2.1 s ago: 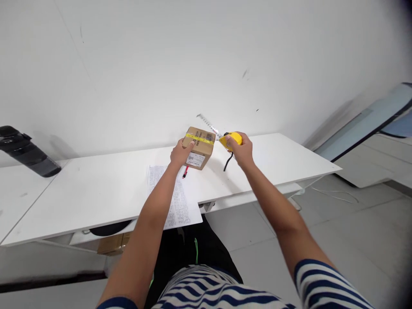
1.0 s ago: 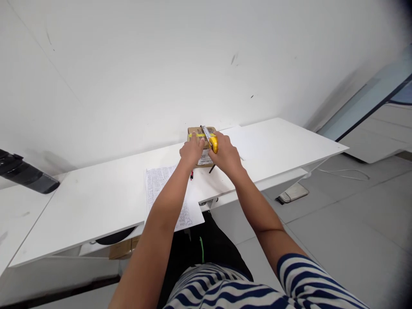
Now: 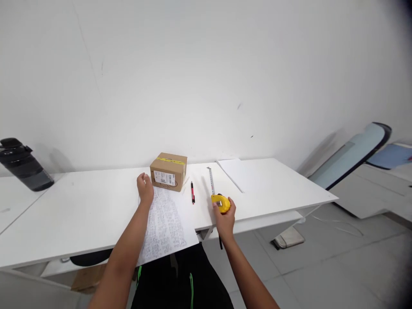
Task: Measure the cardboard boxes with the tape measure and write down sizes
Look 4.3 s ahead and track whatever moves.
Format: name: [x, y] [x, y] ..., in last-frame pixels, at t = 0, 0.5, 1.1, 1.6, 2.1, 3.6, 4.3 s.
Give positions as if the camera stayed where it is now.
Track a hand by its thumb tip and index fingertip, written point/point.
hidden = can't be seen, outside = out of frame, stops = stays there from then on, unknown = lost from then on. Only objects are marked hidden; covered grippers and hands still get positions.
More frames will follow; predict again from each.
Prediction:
yellow tape measure: [221, 203] [208, 198] [208, 186] stops
red and black pen: [192, 192] [192, 192] [192, 192] [188, 184] [192, 190] stops
left hand: [146, 175]/[145, 173] [181, 189]/[177, 176] [175, 190]/[170, 185] [171, 186]/[165, 181] [169, 183]/[173, 190] [173, 189]/[175, 194] [173, 189]/[176, 194]
right hand: [216, 203]/[229, 197] [211, 204]/[211, 192] [199, 191]/[193, 186] [195, 188]/[194, 187] [182, 194]/[183, 196] stops

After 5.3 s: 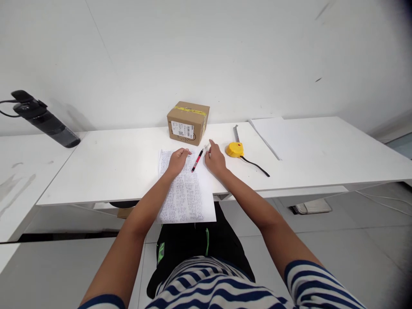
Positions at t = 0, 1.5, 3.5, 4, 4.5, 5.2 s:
yellow tape measure: [234, 150] [210, 104] [181, 114] [183, 111] stops
left hand: [188, 150]/[190, 155] [185, 148]/[188, 154] [172, 146]/[171, 146] [182, 133]/[172, 114] [173, 123]/[175, 115] [185, 122]/[179, 112]
right hand: [208, 152]/[207, 141] [221, 93]/[215, 107] [177, 107]/[190, 107] [180, 104]/[182, 109] [181, 106]/[185, 108] [181, 107]/[181, 105]

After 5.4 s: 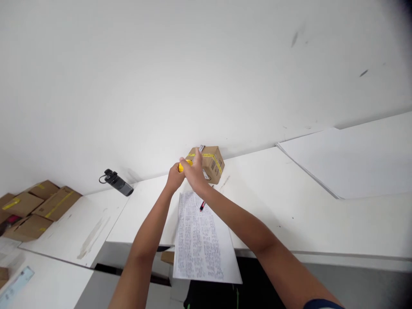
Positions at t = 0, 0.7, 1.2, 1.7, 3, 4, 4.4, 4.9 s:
small cardboard box with yellow tape: [208, 163] [208, 163] [208, 163] [208, 163] [197, 161] [210, 162] stops
yellow tape measure: [183, 166] [184, 161] [181, 166] [179, 166] [219, 177] [219, 173] [227, 175] [226, 174]
left hand: [188, 168]/[185, 167] [187, 165]/[187, 163] [187, 170]/[183, 172] [188, 170]/[185, 171] [205, 165]/[196, 153] [199, 161]/[192, 146] [203, 168]/[203, 151] [201, 165]/[200, 148]
right hand: [183, 154]/[190, 139] [204, 145]/[206, 149] [203, 147]/[207, 151] [203, 146]/[207, 151] [218, 181]/[229, 165] [229, 170]/[235, 169] [251, 166]/[241, 167] [249, 166]/[243, 165]

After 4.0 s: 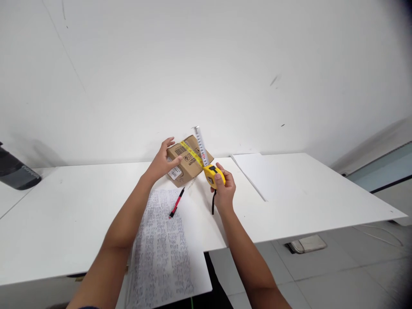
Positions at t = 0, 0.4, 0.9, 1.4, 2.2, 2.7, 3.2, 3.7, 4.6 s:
small cardboard box with yellow tape: [188, 160] [194, 162] [191, 162] [190, 162] [175, 163] stops
yellow tape measure: [214, 176] [220, 179] [218, 178] [214, 177] [204, 182] [217, 179] stops
red and black pen: [177, 203] [177, 203] [177, 203] [177, 203] [177, 203] [177, 203] [198, 189] [196, 199] [199, 198]
left hand: [182, 158]/[173, 138] [186, 166]/[188, 147] [184, 163]/[184, 143] [183, 160]/[182, 142] [163, 181]/[154, 171] [162, 188]/[157, 177] [161, 188]/[156, 178] unknown
right hand: [216, 173]/[216, 173] [239, 173]/[221, 172] [237, 172]/[221, 171] [226, 174]/[218, 173] [208, 177]/[213, 171] [216, 178]/[220, 172] [188, 188]/[185, 191] [181, 194]/[190, 204] [185, 195]/[190, 204]

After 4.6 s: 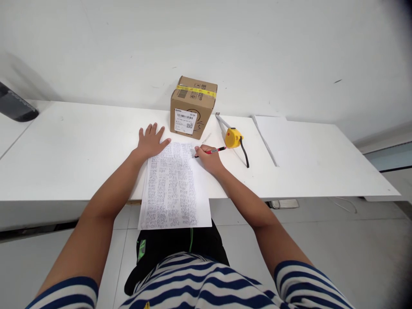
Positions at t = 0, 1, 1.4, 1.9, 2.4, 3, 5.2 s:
small cardboard box with yellow tape: [193, 107] [193, 107] [193, 107] [193, 107] [193, 107] [189, 107] [210, 114]
yellow tape measure: [233, 137] [233, 137] [233, 137] [233, 137] [238, 134] [243, 131] [242, 81]
red and black pen: [210, 152] [211, 152] [211, 152] [192, 154] [187, 156] stops
right hand: [195, 147]/[199, 157] [197, 147]/[204, 157] [196, 148]/[204, 157] [195, 149]/[193, 140] [234, 132]/[241, 130] [250, 128]/[240, 138] [244, 68]/[245, 83]

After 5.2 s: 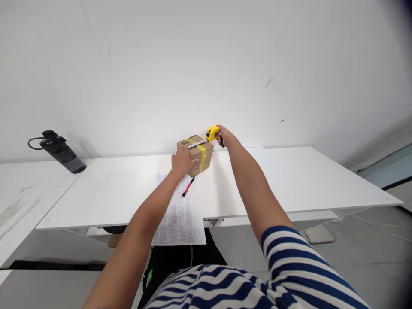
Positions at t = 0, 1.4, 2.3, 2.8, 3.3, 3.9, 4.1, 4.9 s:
small cardboard box with yellow tape: [196, 154] [198, 157] [196, 154] [195, 155] [197, 154] [196, 153] [192, 152] [175, 162]
yellow tape measure: [213, 133] [216, 147] [214, 147] [210, 149] [213, 152] [207, 152] [218, 153] [187, 139]
left hand: [198, 159]/[189, 148] [200, 155]/[188, 138] [197, 147]/[197, 141] [197, 149]/[197, 144] [200, 149]/[202, 146] [199, 148]/[198, 141] [197, 160]/[190, 143] [167, 157]/[158, 153]
right hand: [215, 126]/[217, 133] [224, 153]/[217, 150] [221, 154]/[216, 154] [218, 155]/[212, 154] [221, 158]/[215, 157] [215, 148]/[208, 151] [219, 153]/[219, 151] [190, 145]/[184, 144]

